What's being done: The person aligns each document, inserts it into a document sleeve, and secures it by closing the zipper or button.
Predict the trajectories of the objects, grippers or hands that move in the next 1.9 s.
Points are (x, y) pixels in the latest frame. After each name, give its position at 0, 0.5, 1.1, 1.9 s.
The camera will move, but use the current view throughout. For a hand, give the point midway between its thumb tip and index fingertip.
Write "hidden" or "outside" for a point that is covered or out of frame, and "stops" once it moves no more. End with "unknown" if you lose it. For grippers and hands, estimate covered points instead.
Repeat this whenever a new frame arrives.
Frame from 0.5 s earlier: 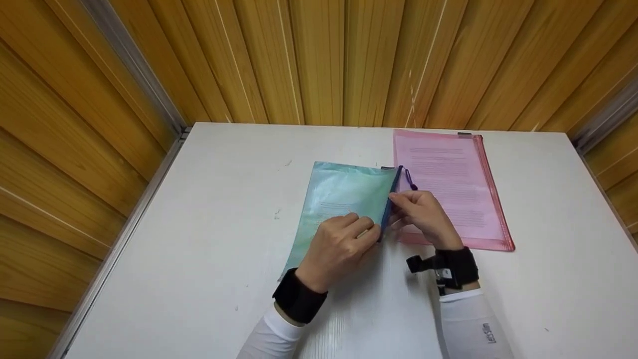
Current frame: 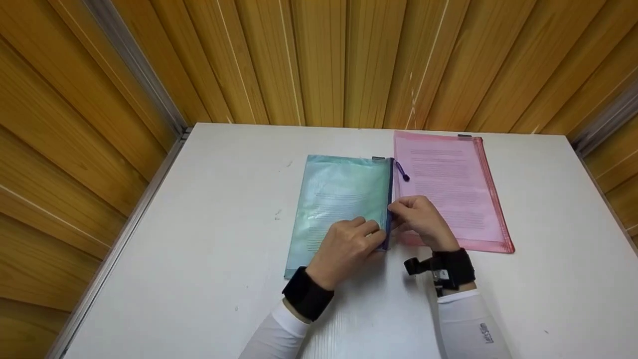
blue-green zippered document sleeve: (341, 207) (339, 202) (327, 188) (320, 181)
left hand: (385, 245) (378, 241) (358, 231) (362, 230)
right hand: (392, 215) (391, 212) (376, 217) (371, 224)

